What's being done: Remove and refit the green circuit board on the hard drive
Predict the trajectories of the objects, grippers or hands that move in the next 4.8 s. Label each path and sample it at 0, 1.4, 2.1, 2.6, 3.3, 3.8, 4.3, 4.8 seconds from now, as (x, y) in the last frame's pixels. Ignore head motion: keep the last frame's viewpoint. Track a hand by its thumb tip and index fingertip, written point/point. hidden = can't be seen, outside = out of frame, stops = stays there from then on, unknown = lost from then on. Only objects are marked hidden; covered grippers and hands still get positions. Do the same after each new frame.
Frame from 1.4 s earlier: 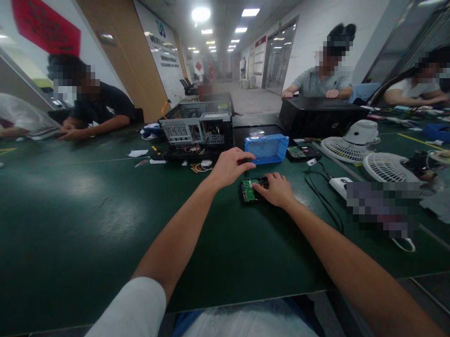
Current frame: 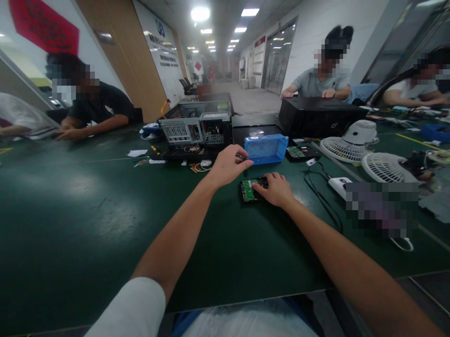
right hand: (255, 183)/(265, 176) (255, 183)/(264, 177) (255, 180)/(265, 175) (255, 183)/(259, 175) (255, 185)/(255, 178) stops

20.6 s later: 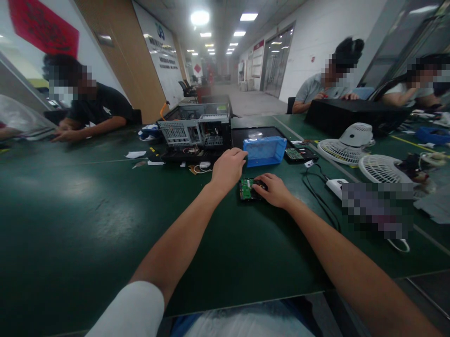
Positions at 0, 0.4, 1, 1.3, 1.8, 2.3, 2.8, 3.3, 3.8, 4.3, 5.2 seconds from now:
left hand: (243, 160)/(249, 155) (249, 162)/(248, 156) (248, 162)/(248, 156) (249, 162)/(248, 157) (245, 160)/(253, 157) (252, 164)/(248, 159) (247, 162)/(248, 157) (245, 160)/(250, 158) (250, 162)/(248, 158) (244, 158)/(245, 157) (252, 162)/(246, 159)

